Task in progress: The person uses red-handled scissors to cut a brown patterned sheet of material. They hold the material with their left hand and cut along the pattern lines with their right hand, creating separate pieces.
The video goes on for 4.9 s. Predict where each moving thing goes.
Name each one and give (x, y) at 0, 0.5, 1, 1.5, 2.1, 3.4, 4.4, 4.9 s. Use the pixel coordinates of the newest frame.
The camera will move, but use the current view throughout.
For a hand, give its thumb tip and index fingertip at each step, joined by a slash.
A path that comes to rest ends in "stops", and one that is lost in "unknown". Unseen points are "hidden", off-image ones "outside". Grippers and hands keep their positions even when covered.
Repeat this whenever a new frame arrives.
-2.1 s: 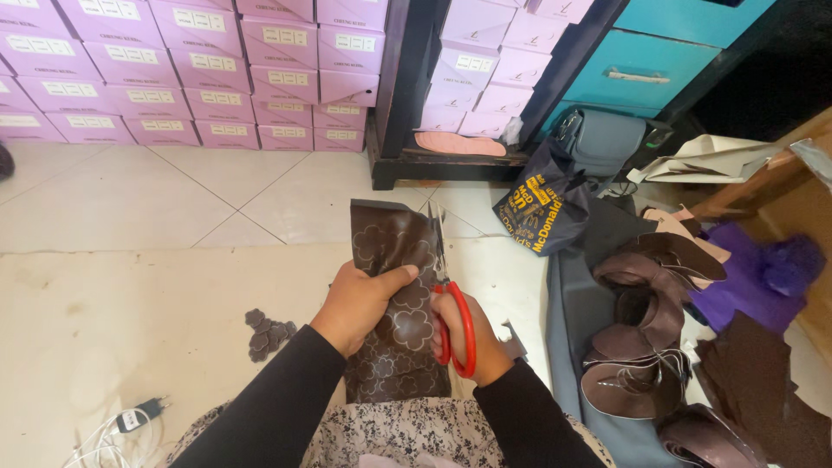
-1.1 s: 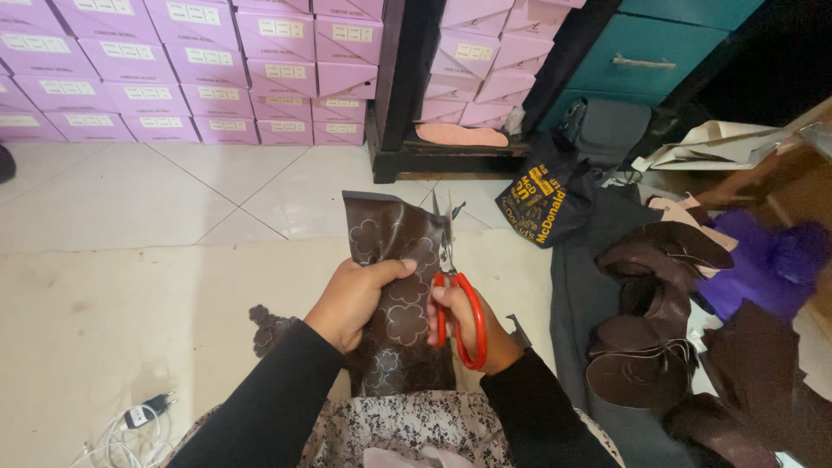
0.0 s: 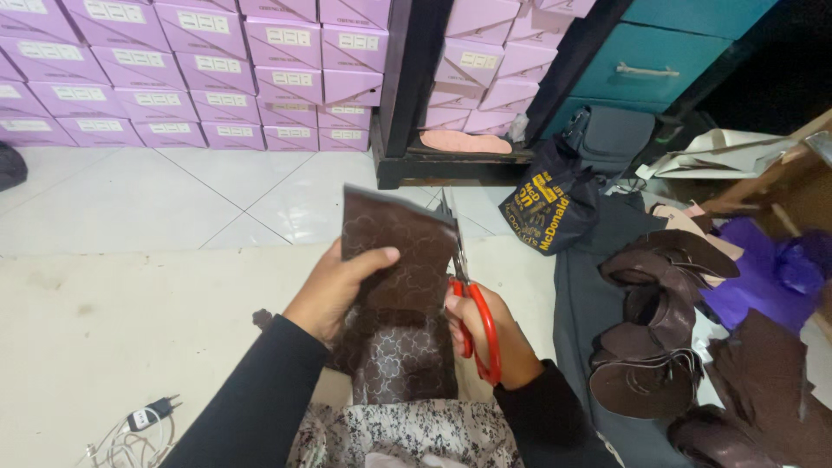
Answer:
red-handled scissors: (464, 289) (454, 300) (444, 301) (439, 307) (444, 300) (488, 274) (454, 292) (439, 297)
brown flower-patterned sheet piece: (400, 254) (396, 283) (402, 284) (404, 282) (412, 279) (414, 279) (347, 187) (335, 177)
left hand: (388, 256)/(396, 243) (388, 277)/(396, 253) (420, 251)/(417, 258) (402, 249)/(401, 258) (415, 249)/(411, 261) (403, 253)/(415, 249) (377, 235)/(377, 217) (376, 224)/(373, 203)
right hand: (452, 300)/(454, 315) (441, 315)/(445, 325) (432, 319)/(440, 332) (429, 335)/(427, 331) (427, 316)/(417, 319) (445, 294)/(439, 270) (425, 304)/(428, 310) (416, 319)/(412, 317)

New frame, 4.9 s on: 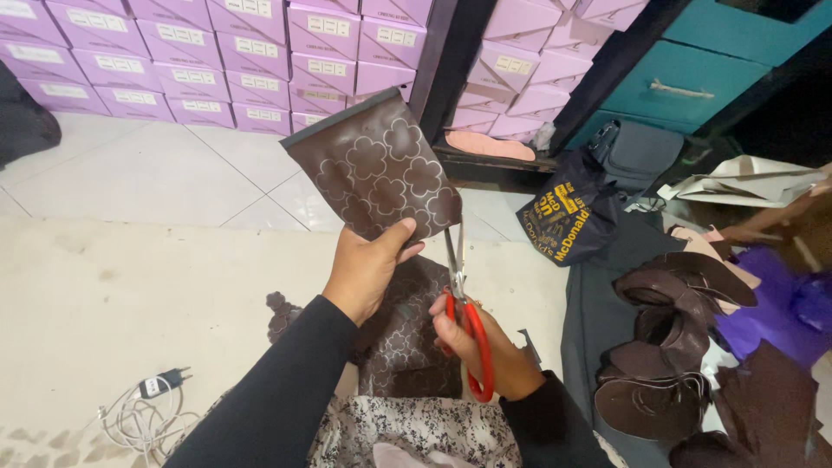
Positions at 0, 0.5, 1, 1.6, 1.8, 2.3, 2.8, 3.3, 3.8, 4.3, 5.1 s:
red-handled scissors: (462, 299) (447, 309) (455, 299) (463, 302) stops
brown flower-patterned sheet piece: (374, 174) (384, 182) (397, 190) (399, 185) (401, 184) (401, 185) (405, 183) (403, 184) (398, 180) (406, 185) (406, 186)
left hand: (410, 223)/(406, 202) (412, 233)/(407, 211) (422, 244)/(421, 222) (423, 245)/(424, 223) (425, 236)/(423, 213) (432, 242)/(426, 219) (435, 241)/(429, 216) (432, 238)/(420, 211) (428, 237)/(422, 213) (435, 243)/(432, 220) (440, 244)/(440, 225)
right hand: (439, 318)/(433, 316) (427, 324)/(429, 328) (443, 310)/(432, 312) (451, 308)/(445, 318) (448, 305)/(446, 318) (455, 313)/(441, 321) (461, 309)/(449, 320) (461, 310)/(449, 327) (453, 302)/(451, 322) (462, 302)/(447, 319) (456, 300)/(442, 315)

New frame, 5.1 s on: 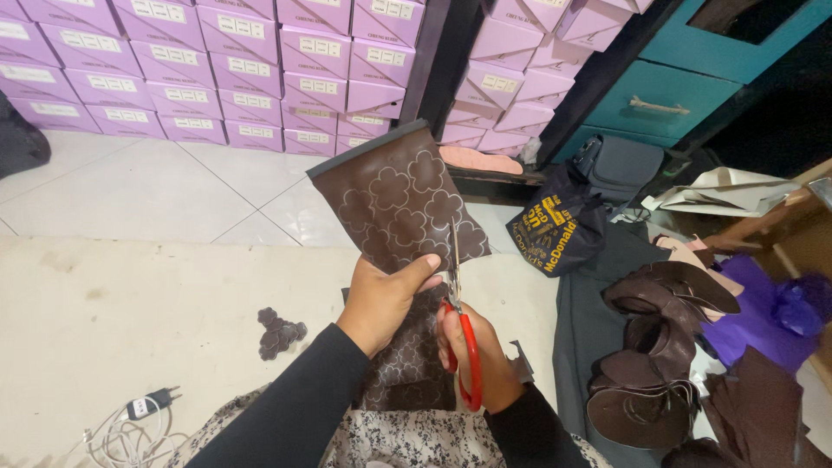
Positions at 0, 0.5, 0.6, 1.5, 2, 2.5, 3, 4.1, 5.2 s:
brown flower-patterned sheet piece: (399, 203) (395, 203) (399, 205) (404, 206) (403, 210) (402, 216) (409, 216) (427, 207) (425, 207)
left hand: (433, 258)/(432, 240) (430, 260)/(430, 244) (431, 262)/(430, 244) (427, 261)/(428, 239) (420, 263)/(422, 237) (415, 264)/(417, 241) (421, 256)/(419, 234) (435, 252)/(433, 233) (432, 255)/(429, 227)
right hand: (449, 312)/(436, 327) (448, 314)/(436, 329) (449, 317)/(439, 333) (449, 314)/(438, 330) (449, 317)/(441, 339) (445, 320)/(443, 344) (444, 314)/(445, 337) (459, 308)/(445, 327) (453, 305)/(444, 327)

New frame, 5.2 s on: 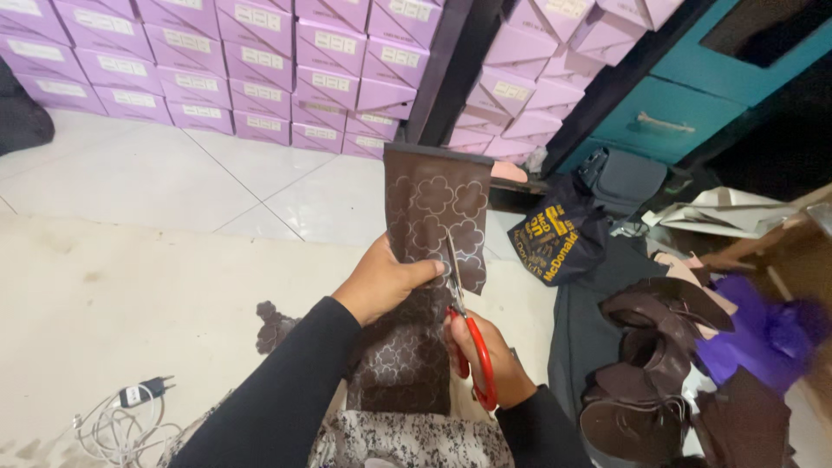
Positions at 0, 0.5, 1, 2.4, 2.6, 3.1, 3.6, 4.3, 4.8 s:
left hand: (440, 266)/(438, 238) (440, 265)/(439, 245) (439, 265)/(439, 247) (433, 269)/(438, 257) (437, 270)/(442, 256) (436, 270)/(441, 259) (439, 274)/(442, 261) (437, 266)/(441, 255) (438, 262)/(439, 254)

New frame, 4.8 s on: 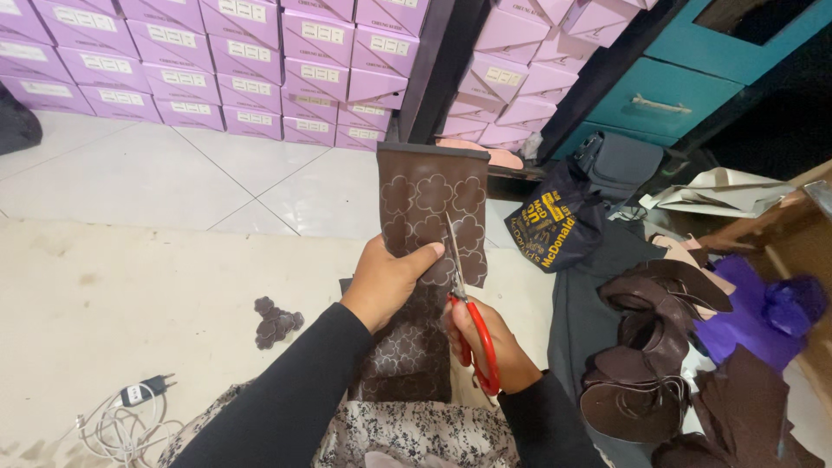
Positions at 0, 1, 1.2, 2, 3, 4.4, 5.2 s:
brown flower-patterned sheet piece: (433, 214) (437, 219) (437, 222) (418, 223) (408, 215) (429, 219) (421, 217)
left hand: (437, 248)/(438, 240) (441, 253)/(443, 245) (442, 257)/(441, 243) (432, 247)/(436, 232) (421, 235)/(423, 224) (433, 232)/(430, 220) (428, 230)/(428, 219)
right hand: (458, 304)/(449, 328) (479, 317)/(442, 333) (459, 315)/(449, 323) (446, 321)/(449, 314) (442, 297)/(442, 323) (448, 290)/(438, 313) (445, 291)/(442, 314)

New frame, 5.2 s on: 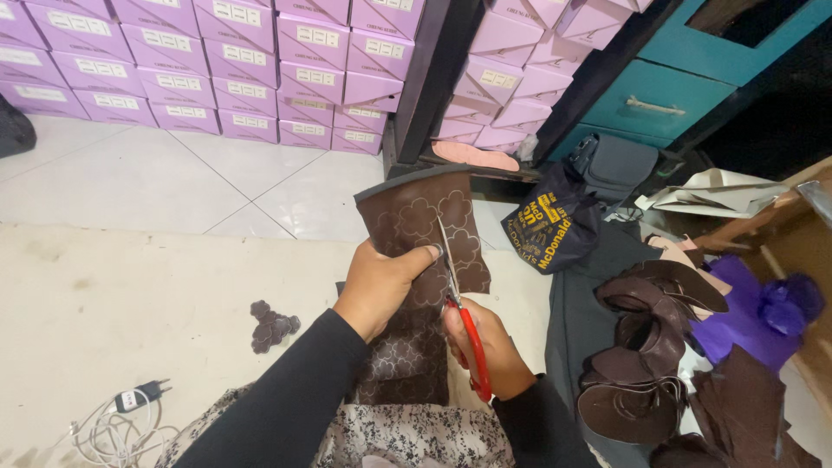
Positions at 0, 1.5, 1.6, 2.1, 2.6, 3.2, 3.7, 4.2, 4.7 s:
red-handled scissors: (458, 306) (450, 306) (452, 305) (446, 304) (438, 308) (453, 302) stops
brown flower-patterned sheet piece: (425, 237) (431, 247) (432, 248) (426, 244) (419, 249) stops
left hand: (432, 250)/(432, 238) (427, 247)/(430, 242) (429, 247)/(431, 241) (423, 244)/(423, 241) (414, 248)/(415, 245) (422, 254)/(428, 257) (425, 254)/(427, 253) stops
right hand: (450, 309)/(447, 331) (444, 309)/(432, 329) (447, 309)/(434, 329) (438, 307)/(440, 340) (446, 306)/(415, 338) (442, 323)/(437, 324) (436, 315)/(437, 329) (438, 318)/(438, 328) (433, 317)/(431, 327)

